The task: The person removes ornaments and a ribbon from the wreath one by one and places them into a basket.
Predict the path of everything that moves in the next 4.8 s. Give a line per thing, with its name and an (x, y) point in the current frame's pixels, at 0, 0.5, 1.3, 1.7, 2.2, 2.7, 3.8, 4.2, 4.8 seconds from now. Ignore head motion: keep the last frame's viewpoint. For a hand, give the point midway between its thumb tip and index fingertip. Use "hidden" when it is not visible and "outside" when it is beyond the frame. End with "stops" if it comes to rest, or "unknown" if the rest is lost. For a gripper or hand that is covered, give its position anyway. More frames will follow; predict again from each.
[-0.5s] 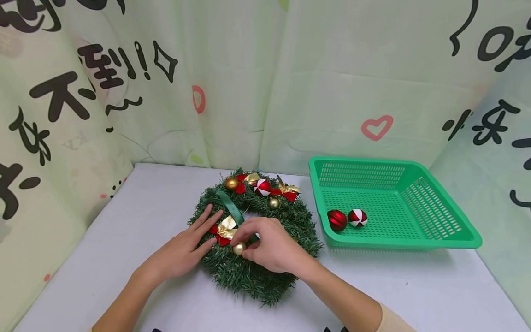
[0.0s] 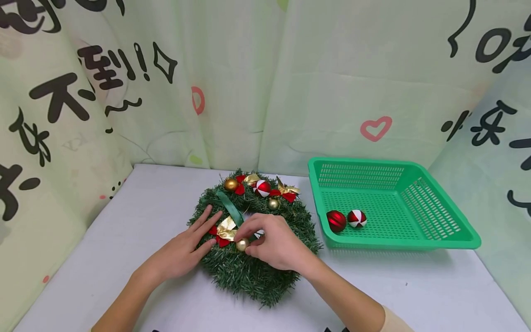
small gold ball ornament: (242, 243) (247, 239) (266, 228) (276, 223) (288, 218) (299, 213) (323, 199) (328, 197) (334, 194)
right hand: (249, 245) (255, 240) (271, 229) (281, 225) (294, 218) (304, 213) (327, 199) (332, 196) (338, 193)

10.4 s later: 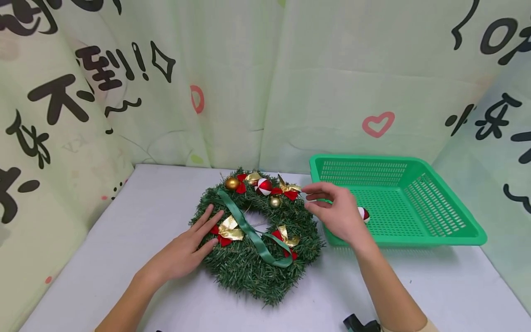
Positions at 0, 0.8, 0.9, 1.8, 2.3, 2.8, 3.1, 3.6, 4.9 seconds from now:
right hand: (311, 197) (294, 197) (293, 197) (284, 195) (282, 198) (281, 200) stops

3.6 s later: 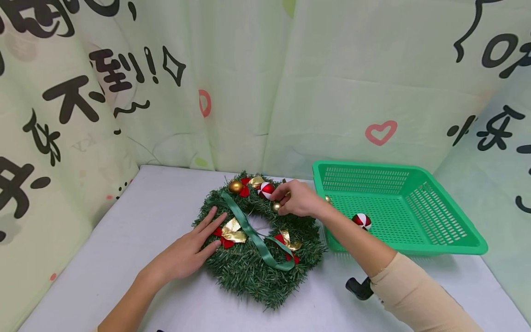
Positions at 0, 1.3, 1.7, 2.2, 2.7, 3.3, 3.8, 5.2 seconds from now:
small gold ball ornament: (276, 207) (277, 206) (278, 203) (280, 199) (285, 193) (293, 189) (302, 186) (323, 187)
right hand: (281, 207) (280, 205) (282, 203) (284, 200) (289, 193) (297, 189) (306, 186) (325, 184)

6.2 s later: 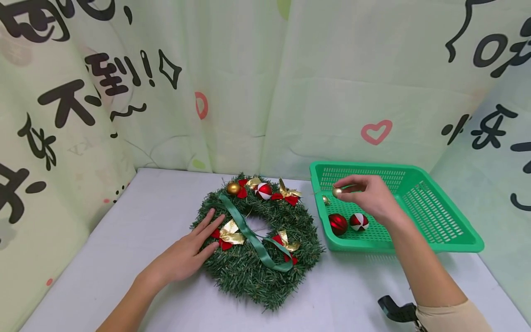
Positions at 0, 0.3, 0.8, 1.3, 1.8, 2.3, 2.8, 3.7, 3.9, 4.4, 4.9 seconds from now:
small gold ball ornament: (337, 192) (337, 197) (327, 209) stops
right hand: (340, 190) (340, 194) (340, 199) (339, 199) (333, 196) (323, 189) (312, 188) (291, 188) (290, 188) (287, 187) (280, 188)

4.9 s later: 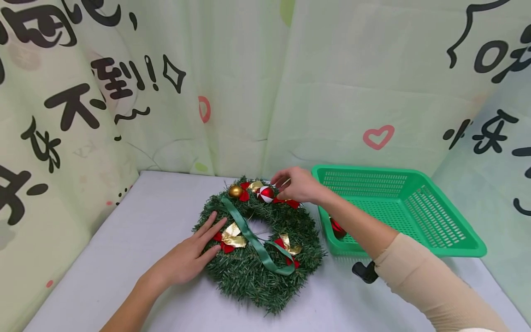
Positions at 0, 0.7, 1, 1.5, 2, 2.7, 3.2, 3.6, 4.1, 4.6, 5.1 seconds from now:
red and white ball ornament: (266, 195) (266, 195) (267, 194) (265, 194) (266, 193) (270, 191) (277, 189) (283, 187) (296, 185) (311, 184) (325, 187)
right hand: (282, 191) (276, 192) (273, 194) (271, 195) (271, 194) (274, 192) (283, 189) (289, 188) (301, 184) (317, 183) (332, 185)

